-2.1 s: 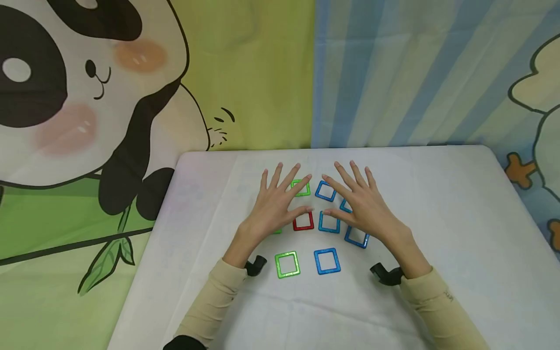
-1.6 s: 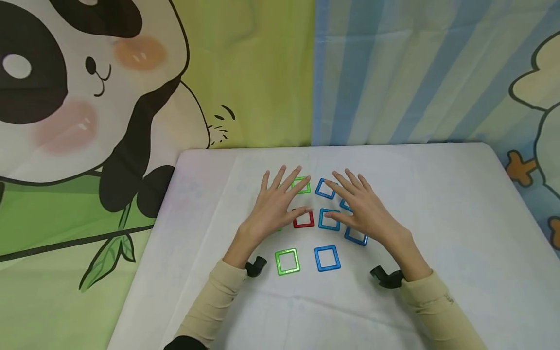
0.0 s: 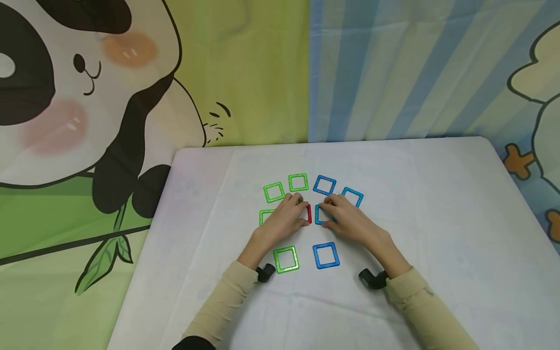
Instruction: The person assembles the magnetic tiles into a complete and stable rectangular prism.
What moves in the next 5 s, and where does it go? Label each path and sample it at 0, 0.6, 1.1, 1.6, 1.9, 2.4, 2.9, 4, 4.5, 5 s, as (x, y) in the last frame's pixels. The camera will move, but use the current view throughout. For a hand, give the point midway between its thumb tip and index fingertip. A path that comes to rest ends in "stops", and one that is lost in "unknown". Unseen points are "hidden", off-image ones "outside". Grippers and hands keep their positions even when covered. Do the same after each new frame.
green square magnetic tile: (267, 218) (267, 218) (267, 218) (267, 218) (275, 219) (278, 220) (278, 220) (286, 213) (289, 213) (296, 212)
left hand: (307, 214) (309, 214) (307, 214) (281, 217) (276, 221) (271, 219) (271, 217) (281, 209) (283, 208) (290, 208)

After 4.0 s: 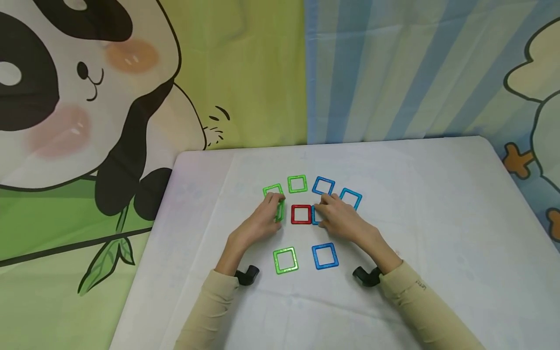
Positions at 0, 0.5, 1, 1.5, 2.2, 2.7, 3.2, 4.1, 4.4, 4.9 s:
left hand: (280, 210) (282, 209) (288, 209) (290, 202) stops
right hand: (314, 217) (314, 217) (314, 217) (314, 217) (314, 219) (311, 245) (313, 259) (315, 258) (315, 260) (312, 253)

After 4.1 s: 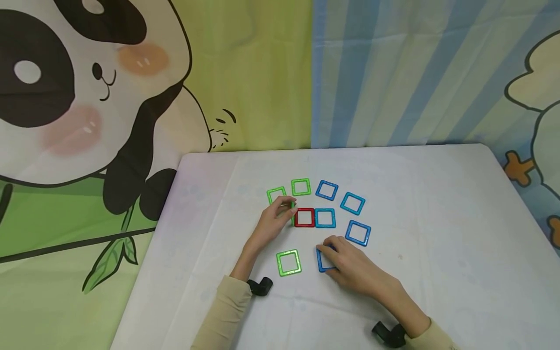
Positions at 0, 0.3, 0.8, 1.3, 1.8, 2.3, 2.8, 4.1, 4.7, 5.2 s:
blue square magnetic tile: (328, 259) (328, 260) (326, 262) (324, 258) (318, 248) (312, 236) (306, 229) (304, 225) stops
right hand: (319, 260) (319, 262) (316, 255) (314, 250) (310, 241) (305, 232) (299, 225) (318, 224) (346, 226) (357, 224)

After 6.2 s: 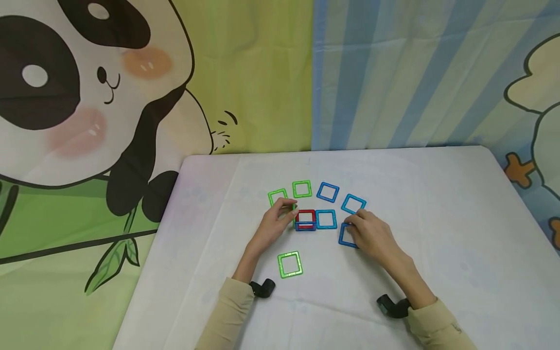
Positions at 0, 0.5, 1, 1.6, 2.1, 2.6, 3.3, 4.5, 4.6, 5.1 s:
blue square magnetic tile: (349, 235) (338, 231) (328, 227) stops
right hand: (346, 226) (333, 225) (324, 223) (322, 223) (324, 222) (342, 212) (348, 204) (345, 211) stops

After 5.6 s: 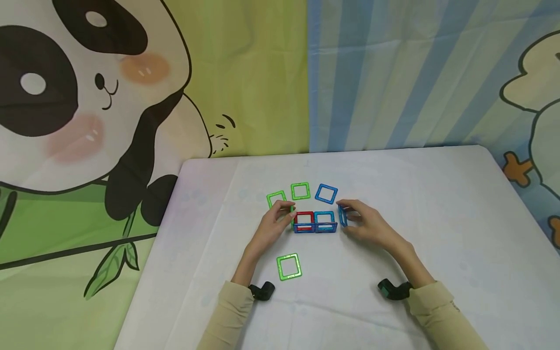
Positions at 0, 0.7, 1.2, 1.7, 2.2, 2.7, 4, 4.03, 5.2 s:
light blue square magnetic tile: (325, 220) (325, 220) (325, 220) (325, 220) (325, 220) (324, 220) (312, 237) (312, 237) (307, 239)
green square magnetic tile: (293, 219) (293, 219) (293, 219) (293, 218) (292, 217) (292, 217) (302, 205) stops
blue square magnetic tile: (304, 227) (304, 227) (304, 227) (304, 227) (304, 227) (303, 228) (296, 218) stops
blue square magnetic tile: (326, 227) (326, 227) (326, 227) (326, 227) (326, 227) (325, 227) (301, 238) (300, 238) (297, 239)
light blue square magnetic tile: (342, 216) (339, 217) (337, 218) (337, 218) (336, 217) (336, 217) (315, 246) (314, 246) (309, 249)
right hand: (341, 216) (337, 217) (336, 218) (335, 218) (333, 218) (333, 220) (326, 245) (325, 245) (327, 210)

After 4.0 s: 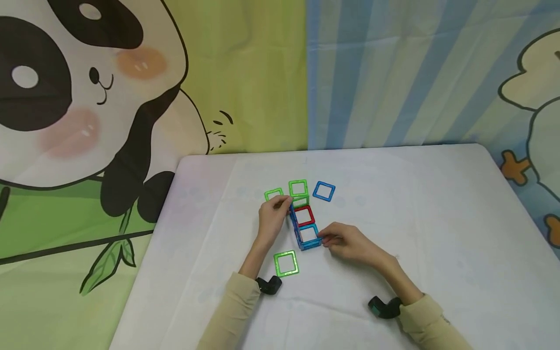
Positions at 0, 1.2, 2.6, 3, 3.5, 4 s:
blue square magnetic tile: (324, 191) (324, 191) (322, 192) (324, 195) (325, 199) (325, 202)
right hand: (322, 243) (324, 207) (319, 192) (322, 193) (321, 198) (320, 202)

